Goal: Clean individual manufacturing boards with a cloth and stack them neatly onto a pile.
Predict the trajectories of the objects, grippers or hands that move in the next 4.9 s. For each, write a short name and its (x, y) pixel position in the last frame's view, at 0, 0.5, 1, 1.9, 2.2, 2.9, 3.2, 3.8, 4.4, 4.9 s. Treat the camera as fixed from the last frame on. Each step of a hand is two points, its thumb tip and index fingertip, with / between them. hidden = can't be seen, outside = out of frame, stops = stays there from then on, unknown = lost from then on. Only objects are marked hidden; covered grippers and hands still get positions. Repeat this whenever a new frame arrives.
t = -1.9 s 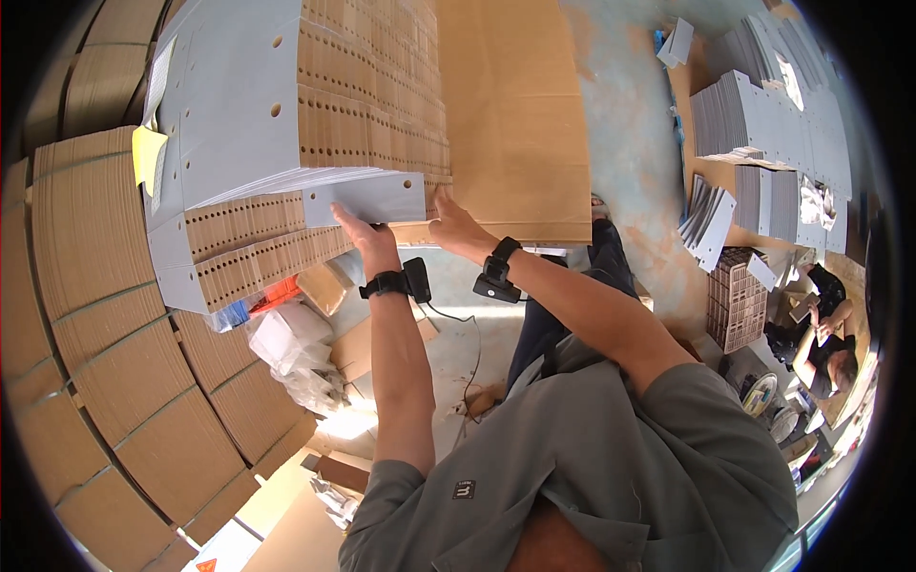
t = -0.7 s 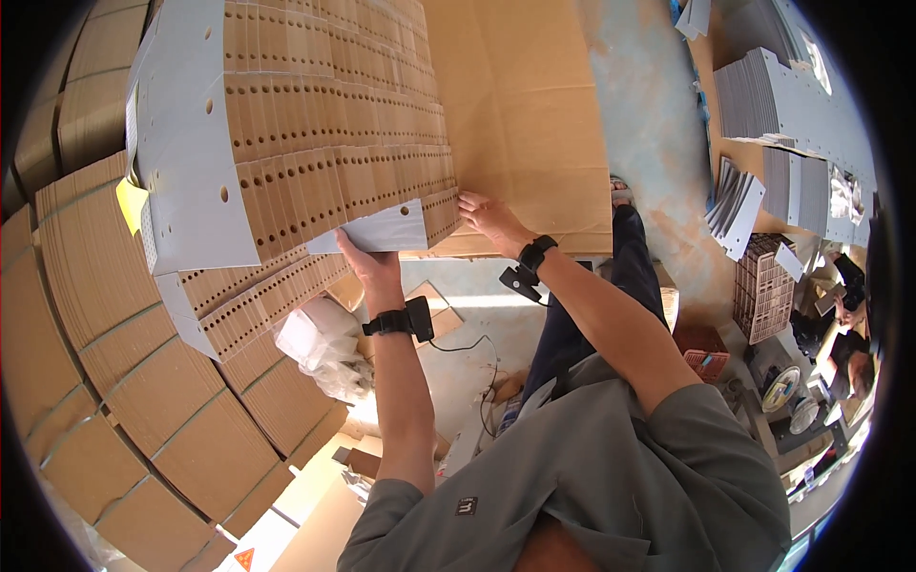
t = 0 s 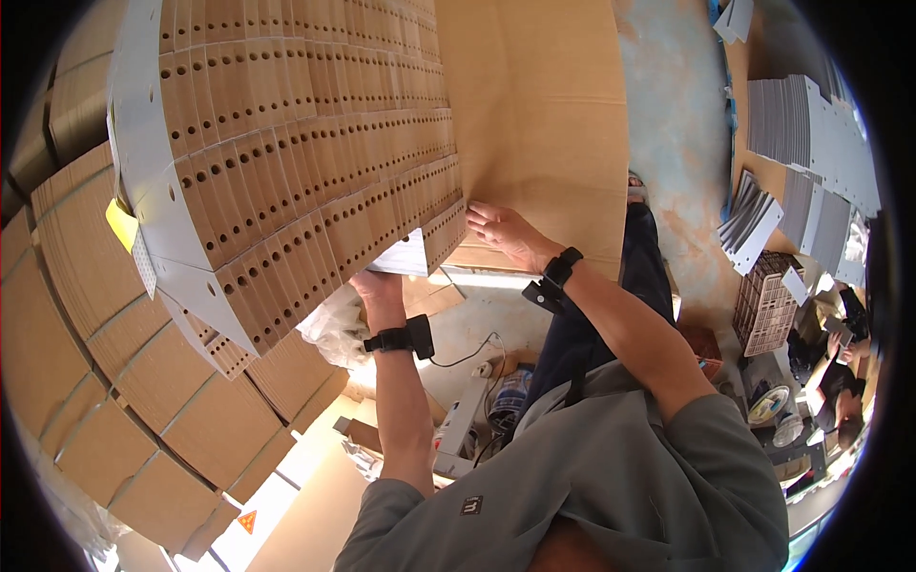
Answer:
left hand: (341, 243)/(359, 222) (340, 244)/(358, 221) (351, 249)/(365, 227) (360, 214)/(388, 203) (370, 234)/(399, 197) (398, 230)/(408, 203) (397, 240)/(411, 216) (711, 269)/(698, 261) (748, 240)/(733, 221) (750, 240)/(730, 227)
right hand: (479, 229)/(466, 204) (460, 234)/(452, 216) (450, 239)/(450, 234) (510, 204)/(501, 182) (510, 199)/(503, 185) (525, 214)/(519, 192) (587, 252)/(576, 236) (743, 272)/(745, 271) (746, 237)/(740, 237) (754, 247)/(743, 244)

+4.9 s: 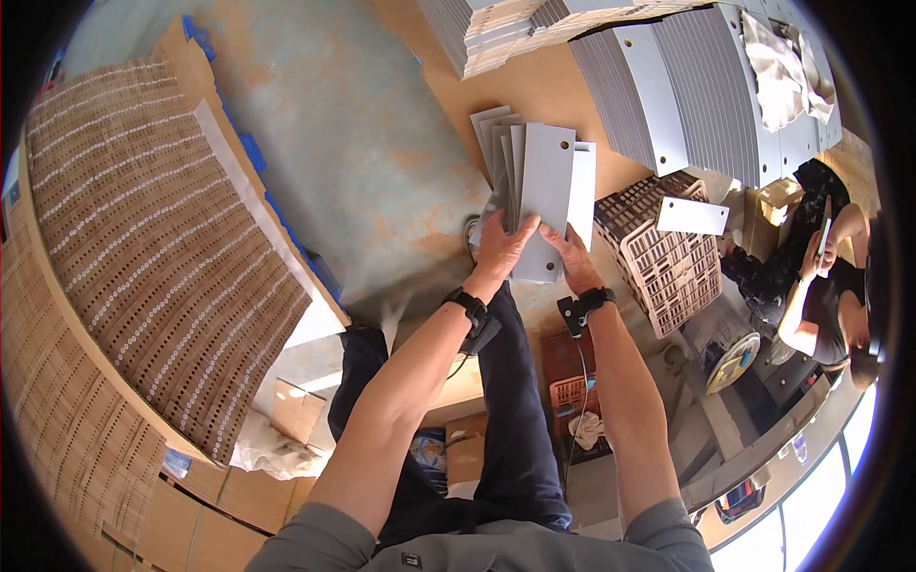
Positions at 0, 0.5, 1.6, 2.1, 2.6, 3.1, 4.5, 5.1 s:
bundle of narrow grey boards with holes: (540, 197) (463, 266) (183, 402) (184, 496) (185, 465) (182, 460) (172, 385) (179, 449)
left hand: (536, 221)/(510, 212) (465, 309)/(451, 285) (217, 459)/(203, 440) (180, 544)/(151, 498) (196, 496)/(153, 478) (191, 489)/(149, 473) (218, 469)/(220, 427) (179, 493)/(183, 449)
right hand: (546, 230)/(546, 221) (470, 324)/(480, 270) (187, 424)/(143, 421) (190, 495)/(139, 476) (192, 461)/(148, 451) (188, 456)/(143, 448) (172, 406)/(142, 406) (175, 505)/(155, 452)

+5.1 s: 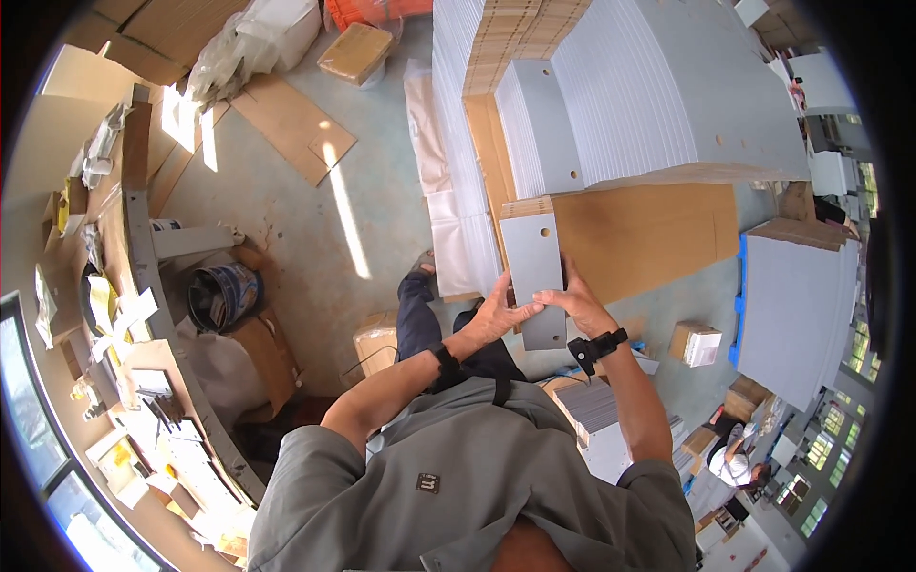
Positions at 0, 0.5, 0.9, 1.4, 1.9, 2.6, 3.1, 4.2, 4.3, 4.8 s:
bundle of narrow grey boards with holes: (534, 277) (508, 261) (484, 185) (486, 149) (495, 150) (504, 152) (500, 156) (508, 159) (512, 160) (505, 152)
left hand: (542, 311)/(527, 271) (507, 280)/(494, 258) (479, 193)/(476, 190) (474, 150)/(473, 155) (484, 155)/(476, 154) (519, 160)/(475, 160) (453, 128)/(458, 139) (481, 178)/(477, 175) (482, 176)/(477, 173) (490, 141)/(477, 142)
right hand: (541, 299)/(551, 249) (516, 268)/(511, 248) (512, 246)/(504, 246) (492, 221)/(483, 219) (494, 220)/(483, 218) (521, 242)/(513, 242) (535, 246)/(530, 263) (536, 249)/(531, 268) (537, 248)/(533, 267) (545, 258)/(538, 274)

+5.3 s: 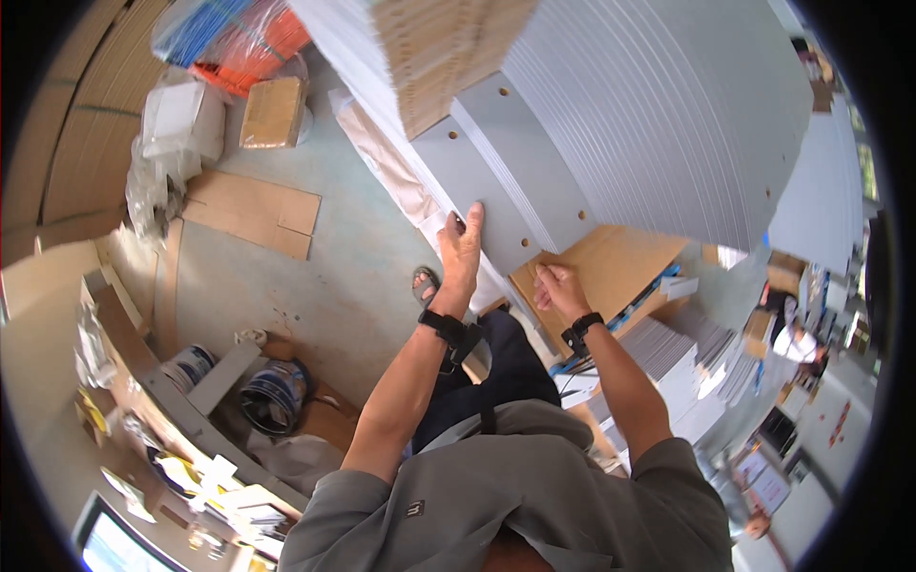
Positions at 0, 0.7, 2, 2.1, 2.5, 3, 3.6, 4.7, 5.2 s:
bundle of narrow grey boards with holes: (475, 196) (464, 201) (492, 222) stops
left hand: (477, 207)/(469, 213) (442, 188)/(432, 185) (433, 184)/(430, 171) (428, 187)/(431, 175) (422, 194)/(433, 179) (421, 246)/(433, 228) (438, 198)/(440, 197) (416, 171)/(420, 163) (407, 156)/(413, 147)
right hand: (540, 266)/(538, 287) (513, 271)/(507, 275) (475, 272)/(474, 257) (483, 267)/(483, 257) (495, 264)/(496, 257) (480, 277)/(479, 269) (480, 289)/(482, 288) (462, 306)/(468, 288) (465, 260)/(464, 251)

